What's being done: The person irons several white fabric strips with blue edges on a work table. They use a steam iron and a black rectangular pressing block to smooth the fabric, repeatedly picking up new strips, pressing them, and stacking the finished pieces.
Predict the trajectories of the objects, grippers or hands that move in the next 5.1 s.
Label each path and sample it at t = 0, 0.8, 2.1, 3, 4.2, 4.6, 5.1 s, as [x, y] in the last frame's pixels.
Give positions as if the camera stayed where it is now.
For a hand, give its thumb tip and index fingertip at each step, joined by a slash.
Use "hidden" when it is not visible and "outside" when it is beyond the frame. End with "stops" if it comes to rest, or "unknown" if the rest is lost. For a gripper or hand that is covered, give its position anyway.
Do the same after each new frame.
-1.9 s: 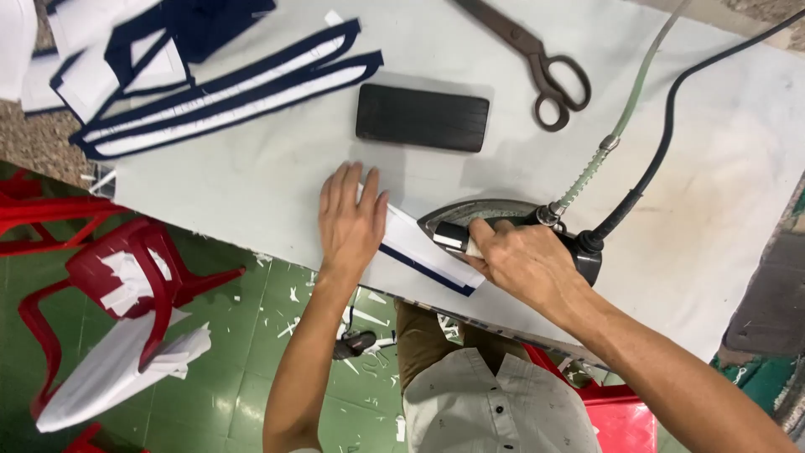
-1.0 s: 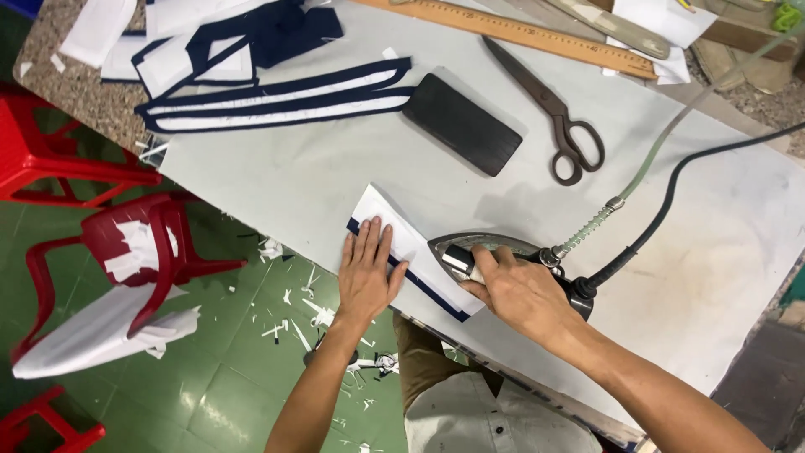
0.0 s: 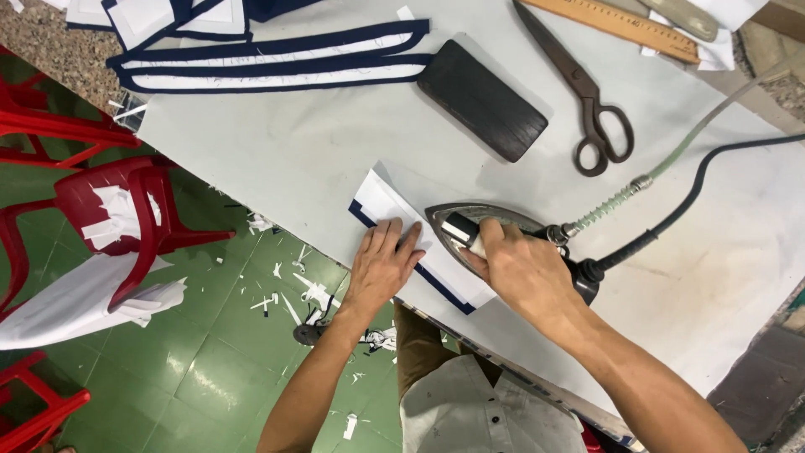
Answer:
steam iron: [513, 245] [507, 246] [483, 218] [459, 193] [445, 191] [435, 187] [432, 186]
black rectangular pressing block: [482, 101] [482, 101] [482, 101] [482, 101] [490, 114] [395, 72] [278, 177]
left hand: [424, 250]/[419, 225] [413, 236]/[411, 213] [383, 201]/[396, 180] [391, 224]/[389, 193] [449, 129]/[507, 100] [382, 128]/[382, 64] [301, 204]/[274, 179]
right hand: [471, 256]/[491, 237] [472, 261]/[485, 240] [443, 226]/[459, 214] [413, 205]/[439, 182] [373, 201]/[394, 185] [374, 201]/[395, 182] [378, 205]/[403, 180]

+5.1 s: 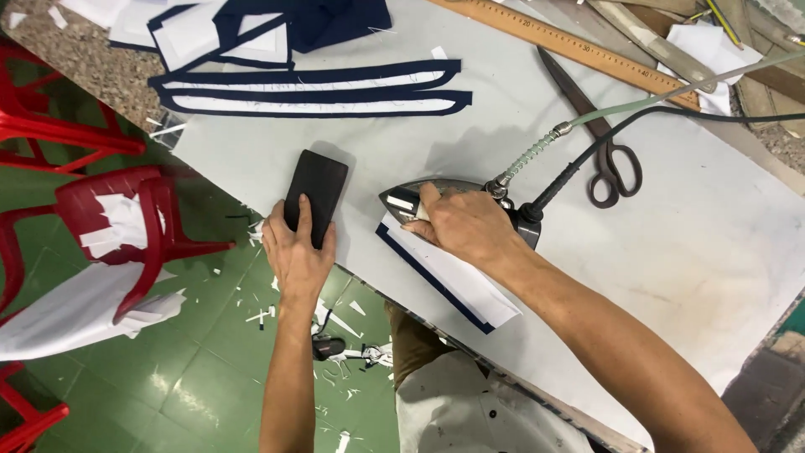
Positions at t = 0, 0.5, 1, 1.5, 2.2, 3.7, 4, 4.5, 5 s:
steam iron: [463, 211] [453, 207] [532, 262] [543, 293] [545, 299] [537, 287] [589, 345] [675, 336] [668, 336]
black rectangular pressing block: [313, 198] [327, 170] [402, 200] [418, 206] [333, 159] [409, 211] [462, 250] [484, 279] [482, 279]
left hand: [329, 222]/[306, 198] [341, 201]/[317, 171] [401, 226]/[422, 190] [409, 228]/[437, 188] [346, 182]/[317, 144] [416, 234]/[425, 194] [451, 276]/[487, 244] [464, 299]/[508, 266] [463, 300]/[504, 265]
right hand: [412, 227]/[435, 205] [402, 220]/[425, 205] [481, 272]/[501, 252] [490, 299]/[517, 280] [490, 300]/[519, 288] [492, 290]/[509, 271] [545, 359]/[557, 340] [665, 314]/[692, 301] [636, 365]/[685, 327]

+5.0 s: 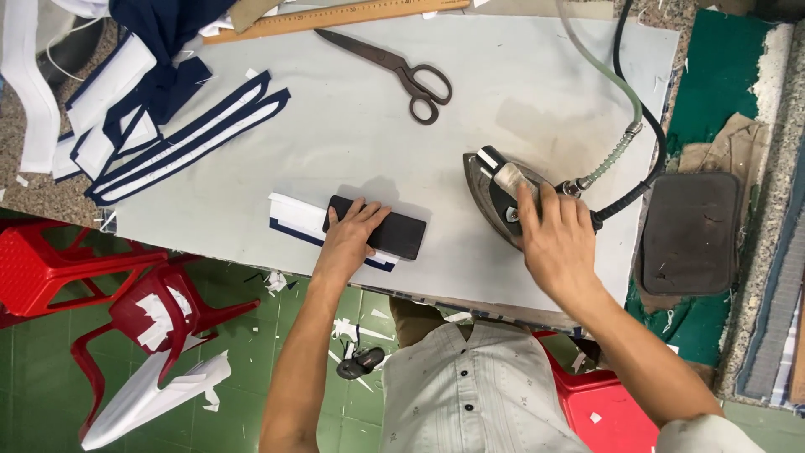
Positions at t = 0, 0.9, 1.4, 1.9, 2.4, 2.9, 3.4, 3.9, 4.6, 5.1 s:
steam iron: [526, 201] [524, 200] [523, 200] [522, 227] [395, 200] [391, 195] [440, 208] [479, 210] stops
black rectangular pressing block: [375, 228] [374, 228] [382, 153] [374, 136] stops
white fabric strip with blue edge: [324, 228] [324, 228] [324, 228] [234, 204] [219, 201] stops
white fabric strip with blue edge: [111, 83] [111, 83] [111, 83] [111, 83] [116, 86] [61, 45] [293, 240] [319, 242] [321, 240] [328, 242]
left hand: [370, 252]/[390, 209] [370, 252]/[387, 209] [376, 176]/[391, 137] [244, 215]/[215, 199] [159, 89]/[126, 57] [64, 50]/[59, 53] [259, 209]/[258, 206] [402, 286]/[376, 249] [340, 268]/[324, 240] [367, 264]/[364, 253]
right hand: [525, 242]/[522, 186] [496, 191]/[513, 154] [497, 192]/[518, 157] [498, 229]/[524, 212] [369, 202]/[388, 186] [366, 198]/[382, 182] [420, 208]/[441, 193] [448, 210]/[476, 191] [349, 289]/[342, 264] [398, 273]/[403, 263]

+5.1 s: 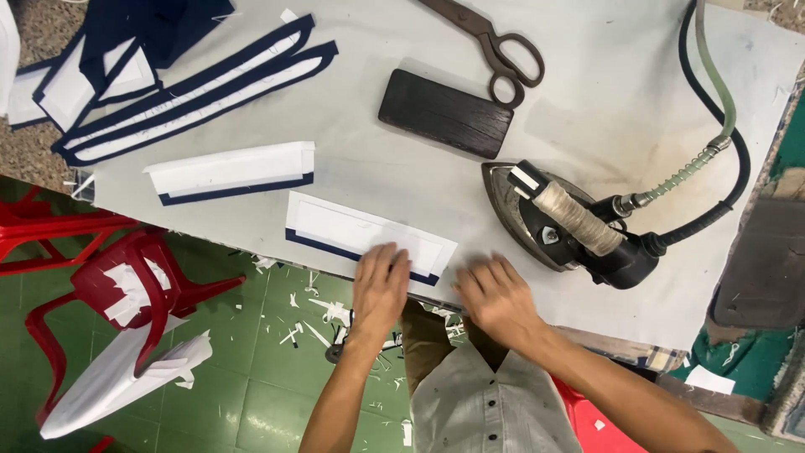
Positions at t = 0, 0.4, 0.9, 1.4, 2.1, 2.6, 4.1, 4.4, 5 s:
steam iron: [566, 224] [566, 224] [561, 224] [488, 233] [488, 236] [463, 221] [437, 220] [434, 220] [416, 212]
white fabric strip with blue edge: [370, 238] [365, 238] [365, 242] [359, 246] [354, 237] [353, 238] [339, 240] stops
left hand: [408, 265]/[407, 252] [409, 252]/[420, 226] [412, 266]/[426, 246] [411, 269]/[427, 249] [381, 251]/[390, 230] [393, 258]/[388, 236] [357, 238]/[353, 221] [360, 234]/[352, 214] [344, 223]/[341, 202]
right hand: [454, 283]/[460, 271] [427, 278]/[425, 247] [543, 229]/[560, 188] [450, 224]/[467, 189] [443, 265]/[455, 237] [425, 241]/[434, 215] [406, 245]/[414, 221] [403, 242]/[410, 219] [386, 237]/[397, 215]

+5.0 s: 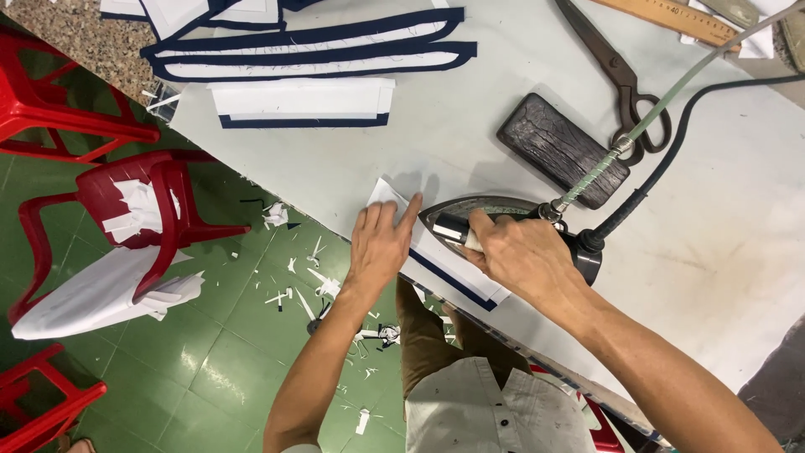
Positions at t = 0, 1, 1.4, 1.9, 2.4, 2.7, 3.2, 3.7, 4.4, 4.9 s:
steam iron: [509, 237] [494, 228] [489, 228] [481, 208] [461, 198] [447, 193] [443, 198] [449, 197] [451, 195] [455, 195]
black rectangular pressing block: [562, 150] [562, 150] [562, 150] [562, 150] [562, 150] [562, 150] [562, 153] [626, 220] [541, 340] [306, 209]
left hand: [412, 219]/[418, 197] [405, 226]/[397, 195] [406, 235]/[398, 195] [407, 237]/[400, 199] [400, 239]/[392, 198] [400, 248]/[389, 210] [593, 219]/[576, 173] [641, 266]/[648, 232] [529, 335]/[561, 312] [324, 239]/[291, 202]
right hand: [468, 251]/[484, 232] [449, 238]/[462, 202] [547, 274]/[500, 234] [436, 220]/[450, 183] [417, 210]/[439, 186] [407, 209]/[430, 188] [391, 210]/[415, 194] [393, 207]/[417, 191] [394, 201]/[421, 178] [400, 206]/[425, 185]

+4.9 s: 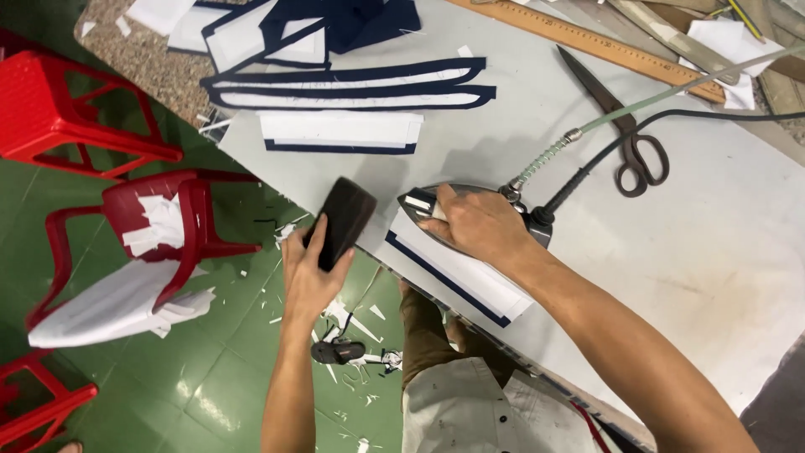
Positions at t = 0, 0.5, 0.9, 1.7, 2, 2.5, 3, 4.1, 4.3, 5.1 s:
steam iron: [475, 216] [469, 211] [468, 215] [470, 226] [471, 223] [474, 221] [468, 215] [544, 276] [546, 278] [649, 352]
black rectangular pressing block: [340, 224] [341, 181] [335, 199] [377, 329] [386, 336] [359, 275] [353, 176] [416, 210] [414, 209] [510, 279]
left hand: [351, 253]/[324, 218] [351, 209]/[336, 174] [351, 226]/[325, 194] [358, 316]/[382, 305] [367, 313]/[388, 311] [355, 286]/[351, 278] [364, 202]/[348, 168] [408, 234]/[434, 194] [407, 233]/[432, 192] [480, 297]/[521, 269]
right hand: [426, 224]/[448, 206] [423, 225]/[446, 207] [422, 221]/[443, 206] [428, 223]/[450, 208] [429, 226]/[451, 208] [432, 224]/[448, 210] [430, 230]/[443, 215] [500, 279]/[519, 263] [501, 285]/[521, 269] [607, 352]/[635, 336]

